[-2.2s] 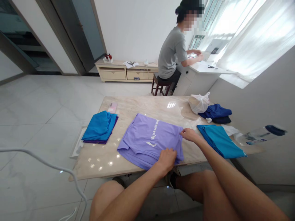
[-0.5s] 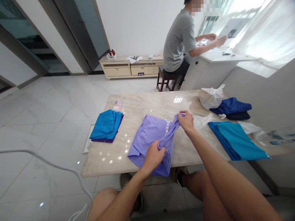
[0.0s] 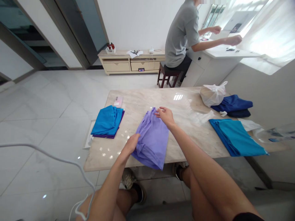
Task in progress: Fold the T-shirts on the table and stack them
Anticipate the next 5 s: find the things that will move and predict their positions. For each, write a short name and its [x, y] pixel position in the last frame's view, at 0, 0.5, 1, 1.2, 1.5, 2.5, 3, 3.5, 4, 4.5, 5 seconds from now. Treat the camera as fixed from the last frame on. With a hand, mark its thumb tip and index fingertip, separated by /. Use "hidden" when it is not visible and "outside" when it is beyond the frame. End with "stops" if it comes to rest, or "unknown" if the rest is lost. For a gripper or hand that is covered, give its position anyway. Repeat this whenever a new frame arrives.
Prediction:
lavender T-shirt: [152, 139] [153, 141] [152, 136] [152, 136] [151, 140] [155, 135] [156, 135] [152, 137] [149, 138] [147, 135] [149, 134]
left hand: [139, 135]/[141, 137] [143, 138]/[142, 135] [140, 136]/[139, 132] [140, 140]/[135, 140] [145, 138]/[147, 135] [169, 146]/[174, 140] [172, 145]/[175, 143] [145, 137]/[147, 136] [131, 136]/[129, 137] [122, 134]/[124, 133] [143, 135]/[142, 128]
right hand: [158, 109]/[157, 108] [155, 132]/[156, 133] [143, 170]/[135, 166] [145, 146]/[141, 146] [162, 123]/[160, 126] [179, 107]/[181, 108] [180, 107]/[182, 109] [167, 109]/[168, 109] [159, 111]/[159, 109] [144, 165]/[132, 162] [147, 166]/[144, 150]

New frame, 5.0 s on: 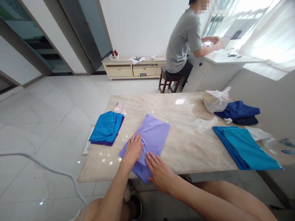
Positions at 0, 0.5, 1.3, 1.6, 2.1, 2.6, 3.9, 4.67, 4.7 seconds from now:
lavender T-shirt: [148, 142] [150, 143] [153, 149] [153, 148] [158, 151] [152, 127] [156, 131] [159, 133] [159, 134]
left hand: [142, 143]/[142, 136] [142, 148]/[138, 141] [141, 142]/[137, 143] [143, 143]/[137, 141] [148, 145]/[145, 146] [138, 129]/[132, 126] [144, 133]/[138, 125] [143, 130]/[140, 131] [143, 130]/[140, 131]
right hand: [147, 178]/[143, 160] [154, 170]/[149, 166] [166, 142]/[169, 142] [164, 142]/[166, 142] [164, 141]/[167, 144] [164, 121]/[168, 118] [169, 126]/[170, 119] [171, 120]/[174, 122] [171, 120]/[174, 123]

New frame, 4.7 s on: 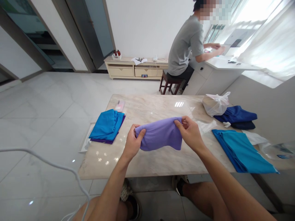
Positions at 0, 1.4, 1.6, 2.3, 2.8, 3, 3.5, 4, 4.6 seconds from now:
lavender T-shirt: [159, 134] [159, 144] [160, 144] [154, 142] [117, 101] [111, 119] stops
turquoise T-shirt with chest logos: [242, 151] [242, 151] [242, 151] [242, 151] [242, 151] [242, 151] [242, 151] [234, 141] [202, 115]
left hand: [145, 128]/[142, 129] [146, 141]/[145, 140] [145, 144]/[144, 143] [104, 122]/[108, 121] [68, 136]/[68, 136] [76, 132]/[76, 132] [153, 136]/[153, 133] [179, 142]/[177, 138] [160, 133]/[159, 130]
right hand: [174, 120]/[176, 123] [168, 135]/[170, 134] [165, 136]/[170, 137] [155, 132]/[156, 133] [117, 105]/[120, 103] [113, 137]/[113, 138] [200, 140]/[198, 141] [236, 155]/[243, 152] [226, 94]/[223, 97]

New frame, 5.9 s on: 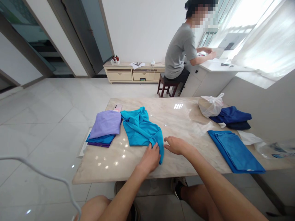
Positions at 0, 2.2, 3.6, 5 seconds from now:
turquoise T-shirt with chest logos: [143, 129] [159, 156] [167, 160] [163, 149]
left hand: [159, 154]/[160, 148] [147, 156]/[144, 146] [146, 155]/[140, 144] [145, 129]/[142, 122]

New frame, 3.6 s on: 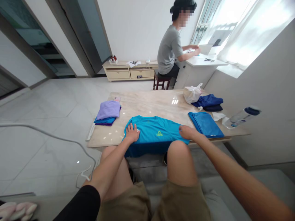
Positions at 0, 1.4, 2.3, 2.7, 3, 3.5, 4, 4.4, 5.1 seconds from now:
turquoise T-shirt with chest logos: [154, 135] [152, 128] [152, 121] stops
left hand: [138, 131]/[134, 125] [138, 114]/[136, 109] [143, 126]/[141, 119] [143, 133]/[141, 122] [144, 135]/[141, 122] [146, 133]/[146, 121] [150, 130]/[146, 119] [146, 131]/[140, 118] [144, 133]/[138, 127]

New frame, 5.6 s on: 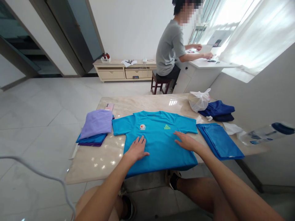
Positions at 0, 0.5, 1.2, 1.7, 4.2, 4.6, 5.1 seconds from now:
turquoise T-shirt with chest logos: [158, 140] [158, 140] [158, 140] [158, 140] [156, 146] stops
left hand: [148, 154]/[146, 140] [152, 148]/[148, 138] [139, 136]/[132, 128] [151, 142]/[146, 132] [140, 148]/[136, 135] [139, 149]/[131, 134] [142, 159]/[141, 141]
right hand: [176, 141]/[173, 134] [172, 146]/[170, 138] [170, 143]/[169, 136] [170, 143]/[168, 136] [191, 130]/[193, 134] [194, 130]/[196, 131] [196, 129]/[202, 127]

